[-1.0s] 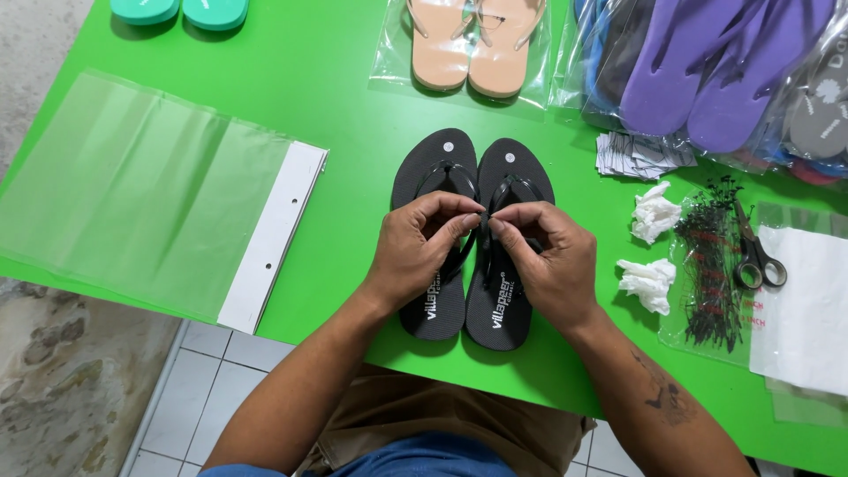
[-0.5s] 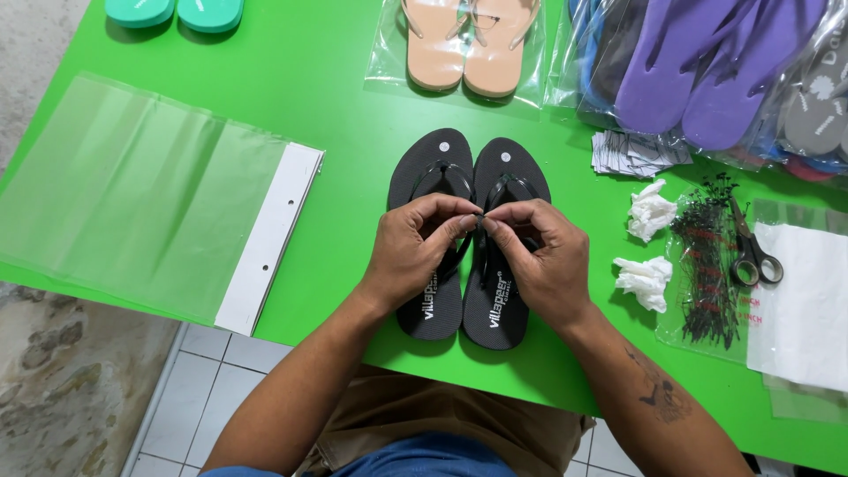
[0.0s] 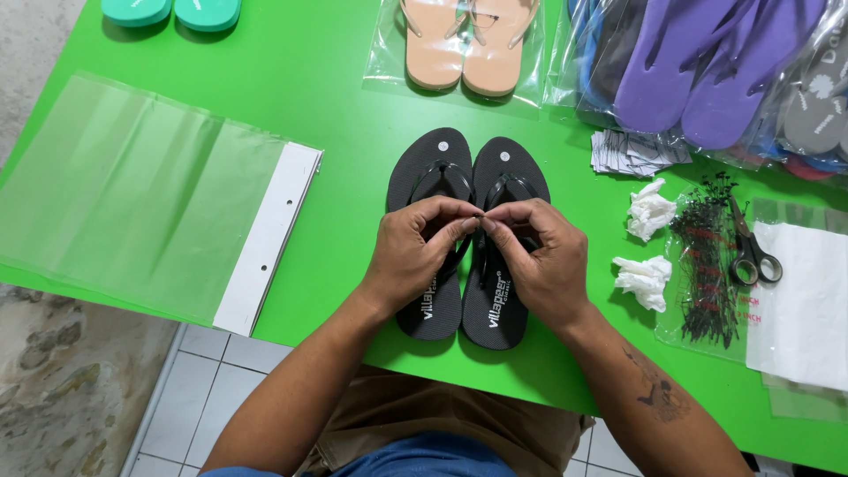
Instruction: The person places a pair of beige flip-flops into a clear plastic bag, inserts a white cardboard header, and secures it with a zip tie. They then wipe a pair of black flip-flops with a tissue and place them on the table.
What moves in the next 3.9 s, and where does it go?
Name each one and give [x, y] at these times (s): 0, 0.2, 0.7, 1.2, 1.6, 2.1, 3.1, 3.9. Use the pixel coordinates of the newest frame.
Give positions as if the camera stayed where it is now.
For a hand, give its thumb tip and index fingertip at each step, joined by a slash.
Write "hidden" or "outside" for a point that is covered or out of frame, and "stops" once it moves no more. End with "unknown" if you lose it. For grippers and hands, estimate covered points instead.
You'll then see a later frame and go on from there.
pair of black flip-flops: [466, 238] [466, 238] [466, 238] [466, 238] [466, 238] [466, 238] [473, 244] [500, 94]
left hand: [476, 214]/[479, 207] [475, 210]/[480, 208] [469, 214]/[474, 215] [466, 215]/[470, 218] [467, 219]/[470, 221] [468, 217]/[471, 214] [482, 224]/[488, 181] [496, 78]/[502, 38]
right hand: [488, 218]/[489, 215] [489, 217]/[489, 215] [483, 215]/[484, 219] [481, 219]/[481, 223] [481, 220]/[478, 225] [482, 218]/[480, 222] [565, 261]/[558, 254] [583, 344]/[585, 328]

